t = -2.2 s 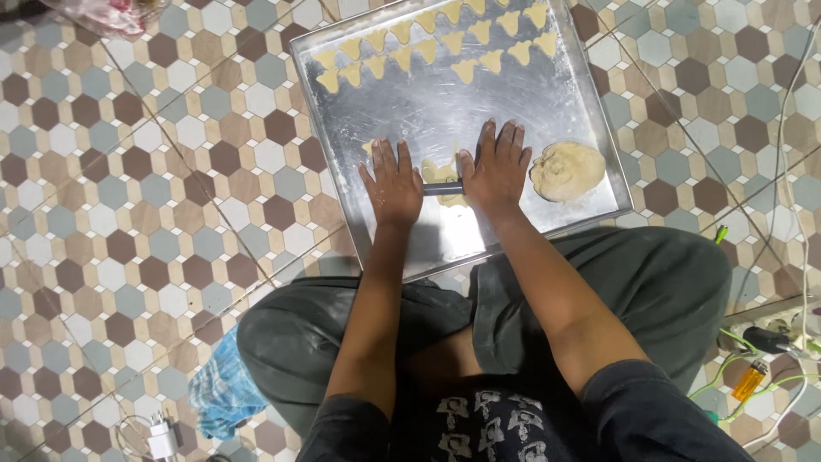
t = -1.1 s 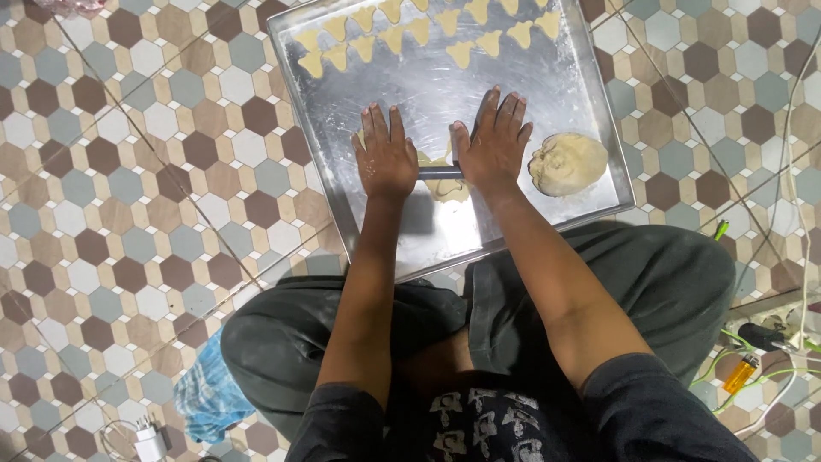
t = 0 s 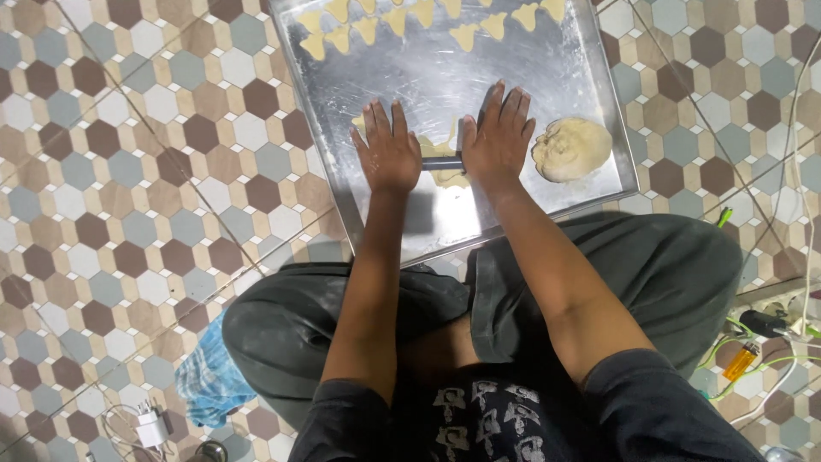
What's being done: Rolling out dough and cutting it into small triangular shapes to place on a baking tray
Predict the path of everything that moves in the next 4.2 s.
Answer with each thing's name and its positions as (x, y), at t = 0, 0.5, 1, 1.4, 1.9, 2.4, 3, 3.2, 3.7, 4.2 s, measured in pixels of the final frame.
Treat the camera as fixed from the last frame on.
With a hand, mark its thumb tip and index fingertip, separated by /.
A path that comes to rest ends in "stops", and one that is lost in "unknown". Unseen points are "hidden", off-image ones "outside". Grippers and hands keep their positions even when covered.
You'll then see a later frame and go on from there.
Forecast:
left hand: (410, 136)/(392, 103) (409, 141)/(395, 111) (411, 141)/(394, 114) (409, 132)/(392, 103) (413, 147)/(396, 117) (411, 135)/(394, 103) (413, 148)/(396, 119) (413, 147)/(395, 119) (409, 140)/(390, 107) (411, 155)/(395, 123)
right hand: (467, 119)/(504, 85) (456, 125)/(495, 89) (462, 129)/(494, 95) (458, 117)/(494, 86) (462, 134)/(493, 100) (459, 119)/(496, 89) (460, 136)/(489, 100) (462, 136)/(489, 102) (457, 117)/(488, 82) (459, 142)/(486, 108)

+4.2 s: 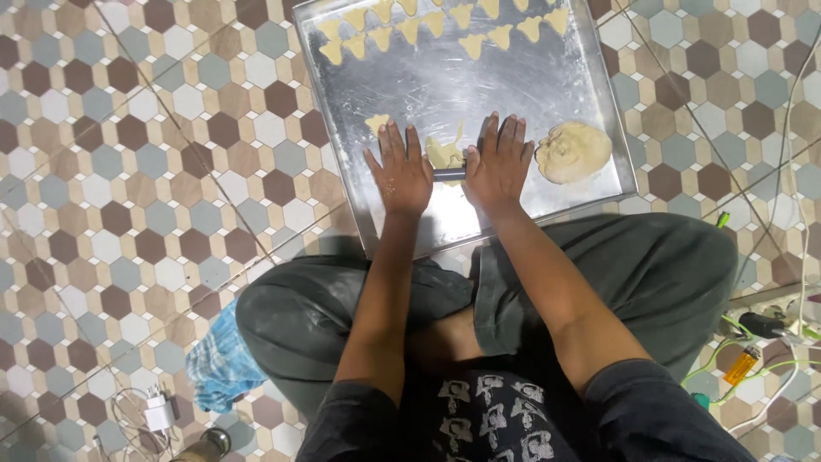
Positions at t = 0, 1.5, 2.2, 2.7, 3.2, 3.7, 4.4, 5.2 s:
dark thin rolling pin: (449, 175) (447, 172) (448, 172) (447, 167) (447, 167) (450, 171) (455, 207) (453, 211)
left hand: (424, 157)/(410, 127) (423, 156)/(408, 127) (425, 147)/(409, 111) (426, 151)/(412, 121) (428, 151)/(413, 123) (431, 161)/(417, 131) (440, 196)/(445, 184) (446, 177)/(445, 164)
right hand: (470, 146)/(495, 115) (465, 150)/(487, 118) (467, 133)/(494, 100) (465, 142)/(486, 111) (469, 145)/(487, 112) (480, 141)/(507, 109) (490, 165)/(497, 124) (496, 162)/(491, 136)

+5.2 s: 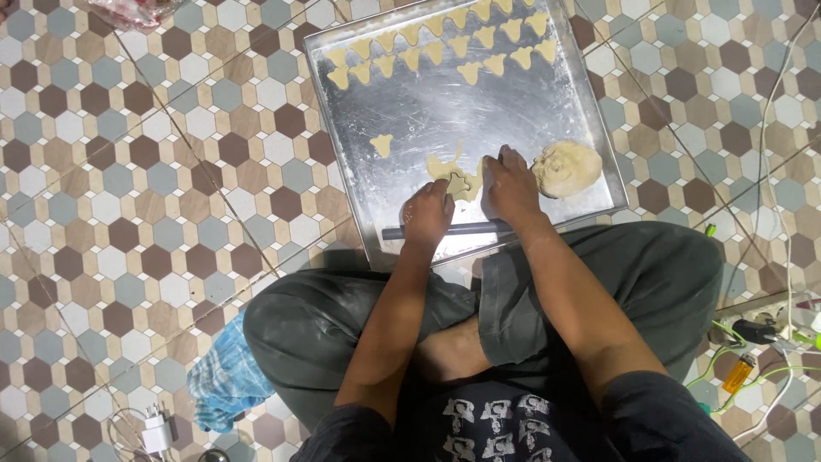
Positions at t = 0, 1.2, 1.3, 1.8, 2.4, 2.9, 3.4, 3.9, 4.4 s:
flattened dough sheet: (448, 171) (464, 164) (464, 163) (464, 163) (463, 158) (461, 159) (461, 162) (452, 160) (439, 161)
left hand: (446, 197)/(445, 185) (461, 191)/(454, 173) (460, 190)/(454, 174) (460, 190)/(455, 175) (454, 182)/(448, 165) (474, 196)/(456, 191) (462, 192)/(457, 195) (458, 190)/(455, 190) (454, 193)/(450, 184)
right hand: (494, 183)/(488, 159) (478, 182)/(480, 178) (476, 183)/(481, 179) (478, 181)/(478, 184) (474, 174)/(476, 182) (472, 174)/(475, 174) (475, 176)/(475, 170) (473, 191)/(471, 182) (469, 184)/(478, 182)

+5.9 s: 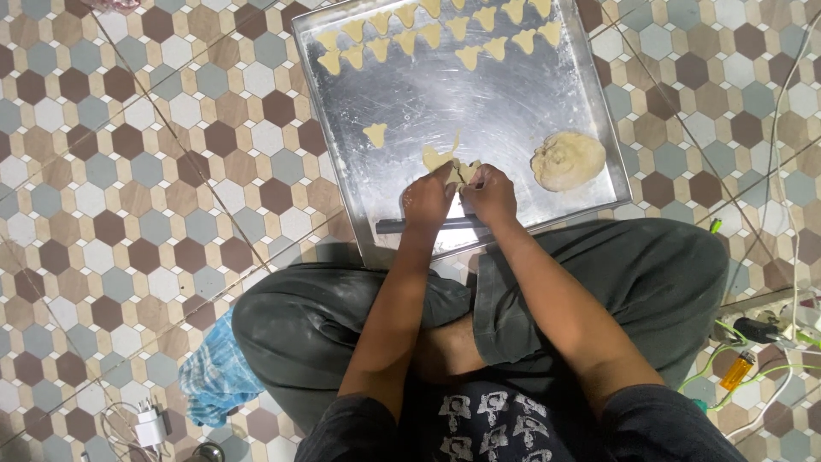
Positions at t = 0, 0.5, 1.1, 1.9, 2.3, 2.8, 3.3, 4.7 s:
left hand: (450, 186)/(449, 164) (451, 184)/(452, 165) (451, 187)/(450, 183) (431, 179)/(430, 176) (431, 173)/(431, 169) (425, 165)/(424, 165) stops
right hand: (468, 191)/(471, 188) (451, 186)/(457, 177) (454, 181)/(449, 171) (452, 193)/(462, 170) (449, 192)/(461, 172) stops

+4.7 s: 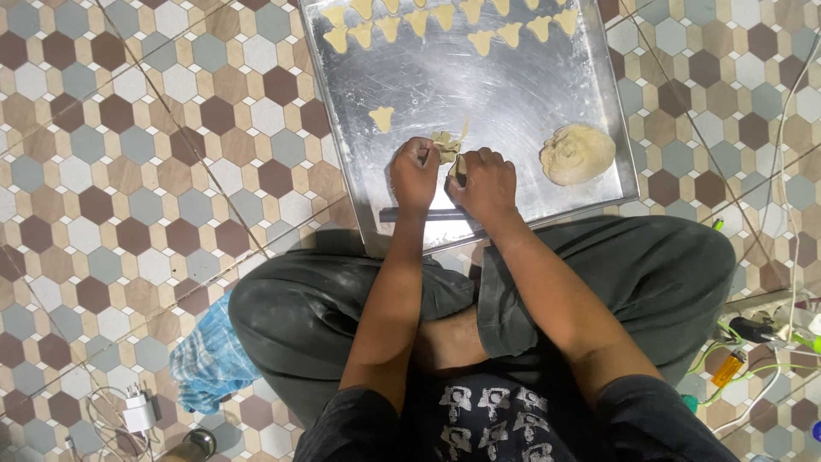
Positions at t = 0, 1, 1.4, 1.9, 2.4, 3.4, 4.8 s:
small metal cookie cutter: (459, 169) (460, 170) (462, 170) (489, 153) stops
flattened dough sheet: (446, 146) (447, 147) (446, 147) (448, 145) (452, 141) (463, 116) hidden
left hand: (434, 149)/(433, 149) (435, 150)/(435, 150) (437, 150)/(434, 150) (438, 150)/(436, 151) (456, 155)/(454, 154) (416, 150)/(420, 140) (422, 135)/(432, 135)
right hand: (452, 181)/(468, 162) (452, 179)/(466, 159) (450, 178)/(467, 160) (480, 160)/(498, 150) (455, 165)/(455, 142) (476, 108)/(475, 108) (525, 186)/(524, 180)

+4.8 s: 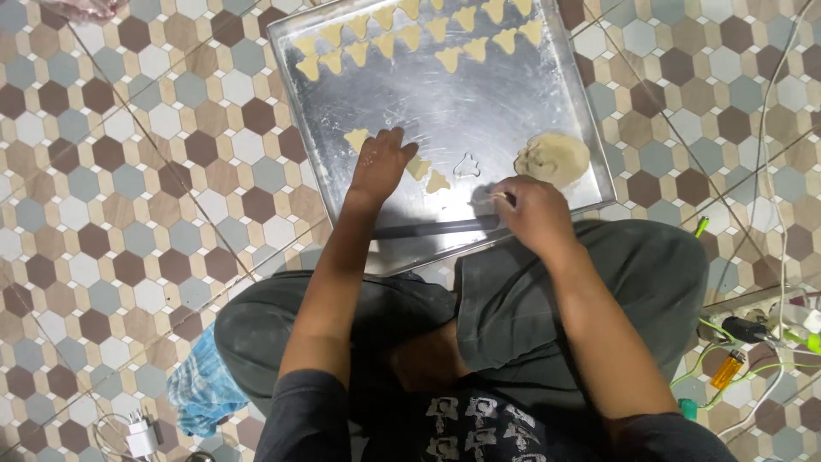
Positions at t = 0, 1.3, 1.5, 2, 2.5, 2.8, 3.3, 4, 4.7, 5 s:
thin dough scrap: (495, 198) (485, 195) (483, 194) (482, 195) (480, 195) (481, 194) (465, 202) (456, 208) (452, 201) (452, 195)
left hand: (402, 153)/(412, 152) (398, 147)/(403, 143) (402, 157)/(411, 155) (407, 152)/(404, 154) (406, 165)/(405, 166) (403, 177)/(404, 176) (417, 209)/(429, 204) (365, 168)/(365, 160) (435, 212)/(431, 206) (436, 206)/(431, 205)
right hand: (498, 200)/(497, 194) (490, 201)/(487, 195) (487, 202)/(484, 196) (488, 202)/(484, 197) (488, 201)/(485, 196) (487, 199)/(484, 194) (476, 206)/(472, 200) (470, 211)/(470, 207) (467, 203)/(466, 198) (471, 199)/(469, 193)

